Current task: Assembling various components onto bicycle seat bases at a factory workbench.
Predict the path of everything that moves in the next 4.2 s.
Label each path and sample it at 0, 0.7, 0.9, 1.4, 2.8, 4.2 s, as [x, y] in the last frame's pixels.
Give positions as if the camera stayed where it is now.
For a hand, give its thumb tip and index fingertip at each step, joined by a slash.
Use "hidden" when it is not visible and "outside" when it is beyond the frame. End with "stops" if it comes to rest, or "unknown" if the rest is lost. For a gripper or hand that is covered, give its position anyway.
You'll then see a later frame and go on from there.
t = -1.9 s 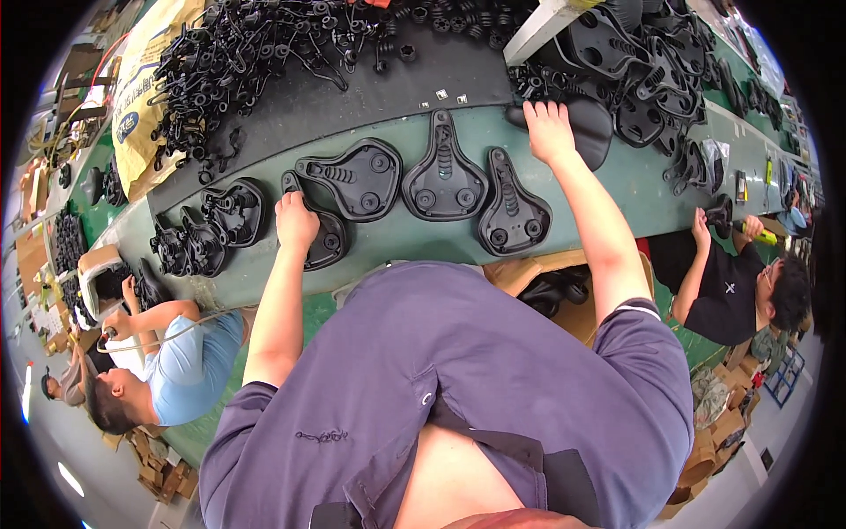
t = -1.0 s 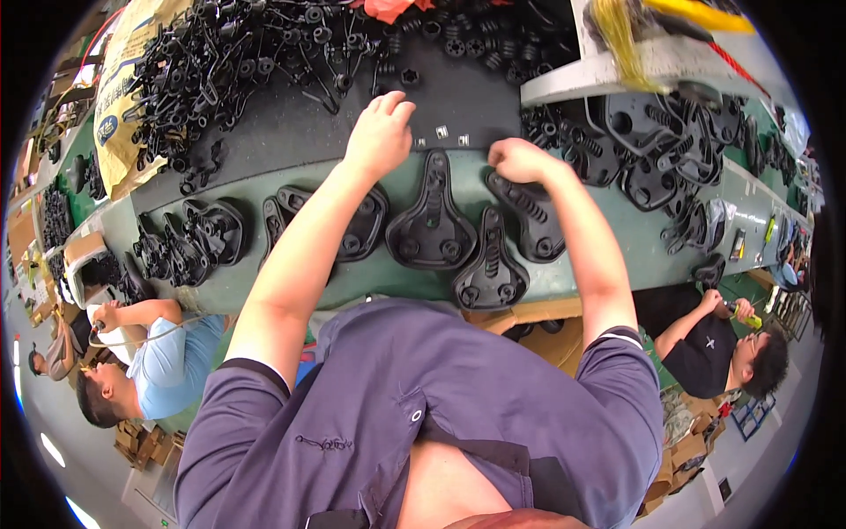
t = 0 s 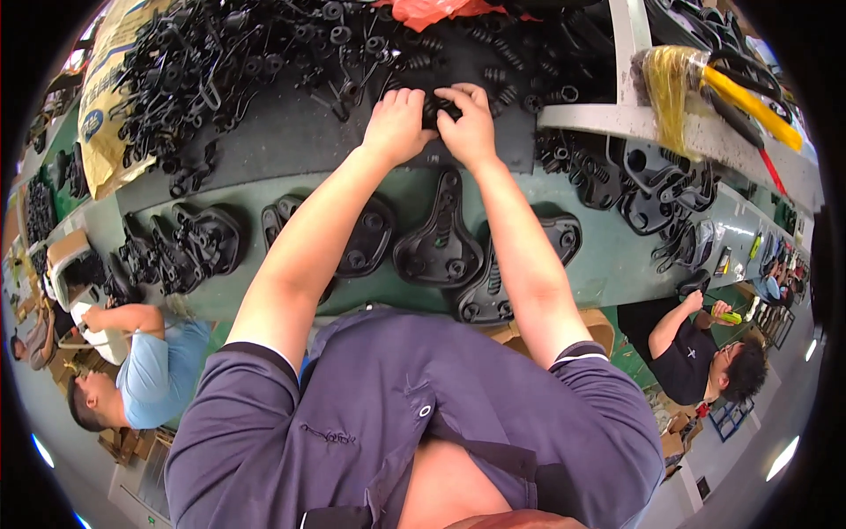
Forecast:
black coil spring: [430, 114] [255, 306] [260, 316] hidden [237, 319] hidden
black coil spring: [448, 110] [356, 261] [327, 277] hidden [306, 295] [306, 295]
black wire seat rail with clamp: hidden hidden hidden hidden [220, 89] [319, 210]
black metal spring bracket: hidden hidden hidden hidden [193, 164] [299, 285]
left hand: [427, 126]/[418, 94] [279, 281]/[267, 260] [280, 298]/[273, 281] [274, 275]/[265, 259] [201, 160]/[199, 155] [288, 300]/[282, 280]
right hand: [444, 109]/[444, 88] [355, 251]/[352, 235] [327, 285]/[334, 254] [314, 292]/[311, 286] [234, 88]/[240, 115] [314, 217]/[334, 201]

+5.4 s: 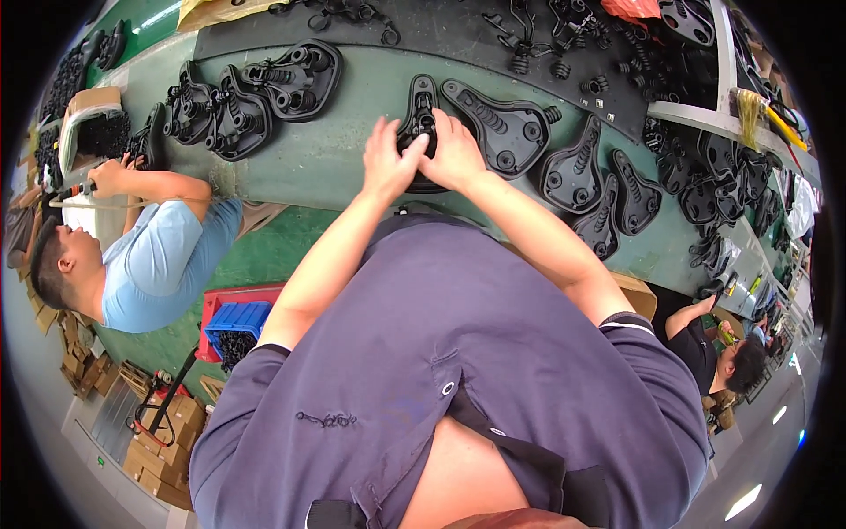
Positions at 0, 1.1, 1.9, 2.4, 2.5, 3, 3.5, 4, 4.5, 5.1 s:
black bicycle seat base: [422, 138] [422, 122] [423, 135] [229, 30] [219, 34] [225, 25] stops
black bicycle seat base: [505, 131] [505, 131] [505, 131] [502, 128] [498, 127] [438, 146] stops
black coil spring: [553, 115] [553, 115] [553, 115] [553, 115] [553, 115] [553, 115] [509, 129] [463, 147] [416, 168] [413, 167]
black coil spring: hidden hidden hidden hidden hidden [521, 66] [517, 66] [473, 147] hidden hidden
black wire seat rail with clamp: [422, 126] [424, 111] [419, 122] [219, 32] [211, 35] [219, 25] [223, 26] [223, 26] [223, 26] hidden
left hand: [419, 139]/[392, 122] [419, 117]/[400, 110] [395, 146]/[381, 146] [226, 47]/[236, 48] [224, 51]/[224, 45] [218, 48]/[210, 56] [414, 146]/[398, 134] [446, 156]/[464, 142] [412, 177]/[416, 153] [405, 44]/[372, 36]
right hand: [412, 150]/[437, 113] [421, 131]/[443, 101] [461, 120]/[468, 113] [518, 133]/[543, 109] [519, 131]/[546, 107] [516, 119]/[537, 113] [502, 76]/[523, 72] [449, 161]/[450, 143] [448, 187]/[449, 183] [436, 175]/[452, 162]

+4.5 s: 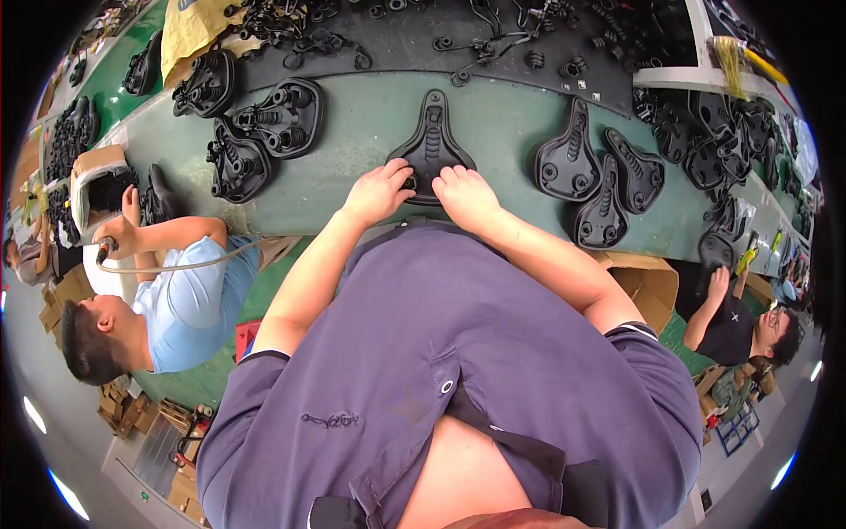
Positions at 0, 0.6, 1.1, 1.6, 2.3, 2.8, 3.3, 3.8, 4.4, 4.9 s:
black wire seat rail with clamp: [482, 50] [482, 50] [482, 55] [500, 113] [493, 125] [504, 161] [504, 152] [427, 146] [432, 134] [428, 142]
black metal spring bracket: [360, 57] [358, 58] [375, 101] [359, 146] [428, 184] [430, 188] [431, 189] [429, 186] [426, 180] [424, 176]
left hand: [408, 192]/[407, 168] [376, 64]/[345, 63] [375, 132]/[364, 116] [357, 175]/[346, 158] [402, 194]/[414, 172] [399, 193]/[414, 175] [408, 197]/[414, 171] [409, 196]/[413, 170] [428, 153]/[412, 141] [397, 190]/[398, 189]
right hand: [444, 196]/[444, 192] [430, 187]/[443, 171] [450, 91]/[472, 92] [522, 153]/[522, 143] [481, 167]/[487, 159] [509, 197]/[506, 184] [497, 162]/[520, 140] [419, 146]/[440, 129] [415, 157]/[445, 124] [439, 161]/[456, 140]

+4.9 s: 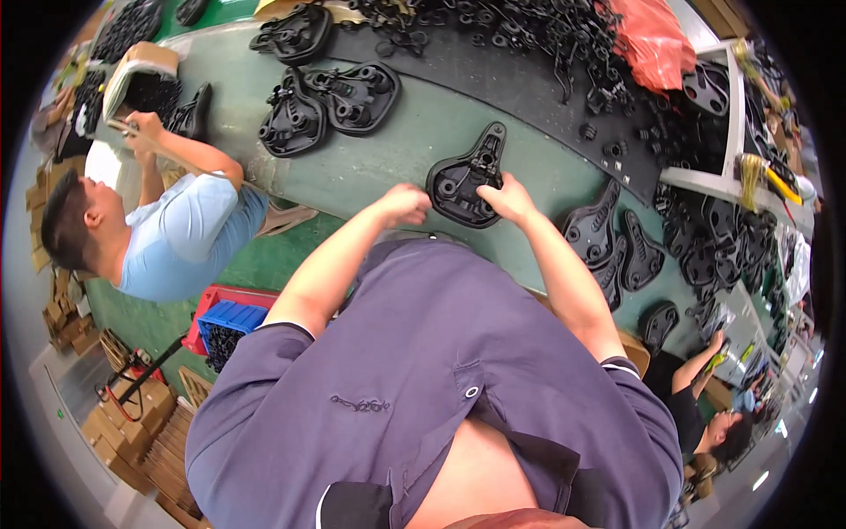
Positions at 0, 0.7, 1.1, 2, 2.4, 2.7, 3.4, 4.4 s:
black bicycle seat base: [469, 181] [325, 181] [294, 148] stops
black bicycle seat base: [591, 227] [591, 227] [584, 224] [463, 189] [463, 179] [468, 172] stops
black bicycle seat base: [609, 275] [609, 275] [609, 275] [595, 278] [550, 197] [550, 197] [550, 197] [568, 220]
black coil spring: hidden hidden hidden [584, 130] [584, 130] [564, 124] [446, 187] [431, 195]
black wire seat rail with clamp: [478, 169] [312, 177] [283, 146] stops
black metal spring bracket: [463, 198] [342, 180] hidden hidden hidden hidden hidden hidden
left hand: [430, 204]/[428, 205] [348, 194]/[355, 185] [311, 164]/[321, 161] [455, 170]/[446, 156] [447, 160]/[436, 152] [459, 163]/[458, 142] [444, 199]/[454, 179] [394, 57]/[379, 35]
right hand: [479, 190]/[496, 178] [422, 186]/[427, 167] [590, 215]/[598, 205] [591, 254]/[606, 252] [585, 152]/[605, 132] [554, 135]/[562, 119] [475, 209]/[483, 201] [572, 177]/[578, 175]

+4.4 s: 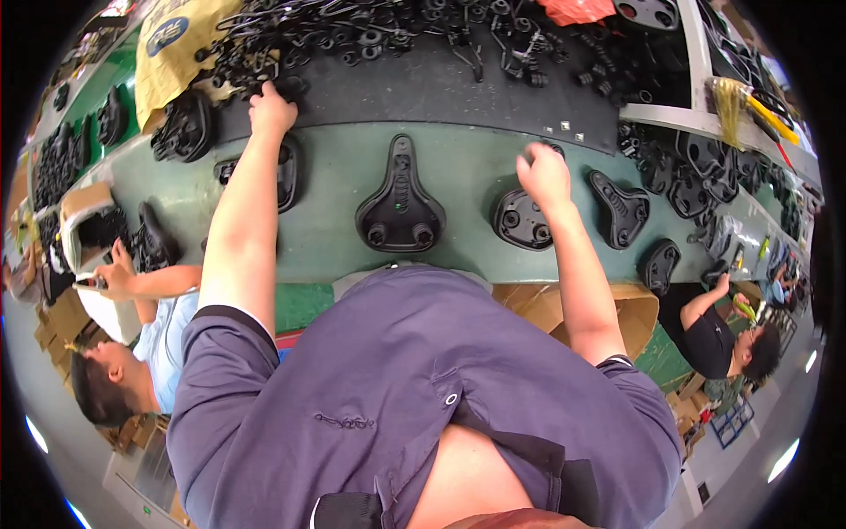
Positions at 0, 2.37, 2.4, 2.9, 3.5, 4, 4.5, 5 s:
black bicycle seat base: [400, 205] [400, 205] [400, 205] [398, 189] [400, 191] [304, 209] [281, 210] [281, 210]
black bicycle seat base: [526, 212] [533, 215] [533, 215] [533, 215] [533, 215] [531, 206] [471, 209] [471, 209]
black coil spring: [423, 235] [423, 235] [423, 235] [425, 220] [428, 204] [323, 228] hidden hidden
black coil spring: hidden [567, 141] [567, 141] [567, 141] [567, 141] [567, 141] [567, 141] [528, 133]
black wire seat rail with clamp: hidden [390, 201] [391, 200] [393, 184] [393, 185] [293, 203] [275, 201] [275, 201]
black metal spring bracket: [280, 90] [394, 248] [395, 247] [397, 238] [399, 228] [299, 243] [276, 240] [276, 240]
left hand: [290, 103]/[266, 87] [386, 241]/[382, 217] [386, 240]/[382, 216] [397, 189]/[378, 177] [374, 198]/[366, 189] [274, 208]/[267, 198] [253, 208]/[246, 200] [251, 192]/[247, 187]
right hand: [519, 161]/[526, 155] [395, 193]/[413, 169] [390, 195]/[411, 170] [391, 200]/[414, 163] [462, 185]/[474, 164] [547, 203]/[570, 189] [520, 197]/[536, 183] [511, 136]/[527, 128]

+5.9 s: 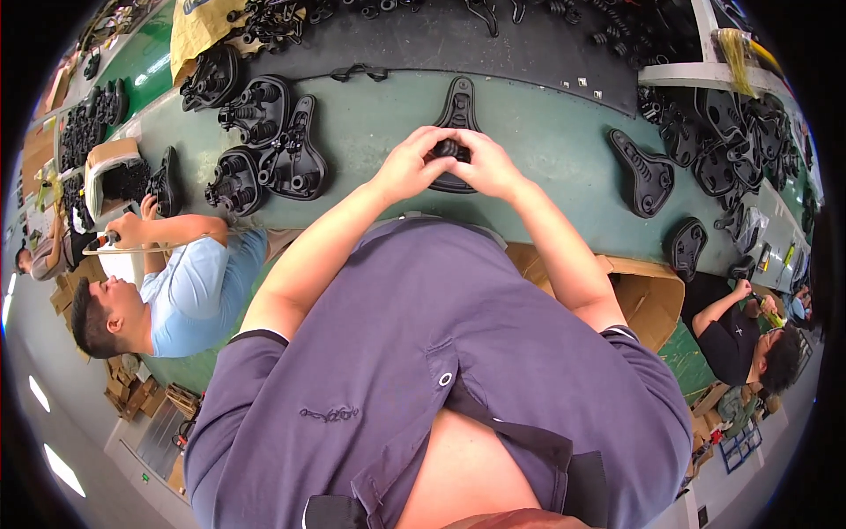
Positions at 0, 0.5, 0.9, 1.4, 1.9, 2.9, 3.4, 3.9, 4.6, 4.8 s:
black coil spring: [457, 152] [463, 157] [467, 161] [471, 165] [471, 165] [471, 165] [471, 165] [471, 165] hidden hidden
black coil spring: [446, 149] [440, 157] [435, 162] [431, 167] [431, 167] hidden hidden hidden hidden hidden
black wire seat rail with clamp: hidden hidden hidden hidden [460, 42] [540, 152] [538, 152] [543, 137] [451, 121] [452, 121]
black metal spring bracket: [358, 71] [358, 71] [358, 71] [377, 79] [381, 130] [451, 167] [452, 169] [451, 168] [445, 166] [445, 163]
left hand: [448, 165]/[449, 134] [426, 181]/[431, 161] [437, 150]/[430, 128] [366, 103]/[356, 92] [370, 138]/[367, 112] [424, 172]/[431, 147] [426, 175]/[431, 150] [426, 173]/[432, 148] [426, 173]/[433, 150] [430, 170]/[434, 143]
right hand: [447, 163]/[444, 135] [473, 197]/[463, 177] [464, 154]/[465, 142] [412, 16]/outside [458, 50]/[473, 44] [523, 153]/[570, 154] [515, 197]/[527, 188] [526, 139]/[574, 155] [442, 122]/[459, 113] [438, 123]/[466, 101]

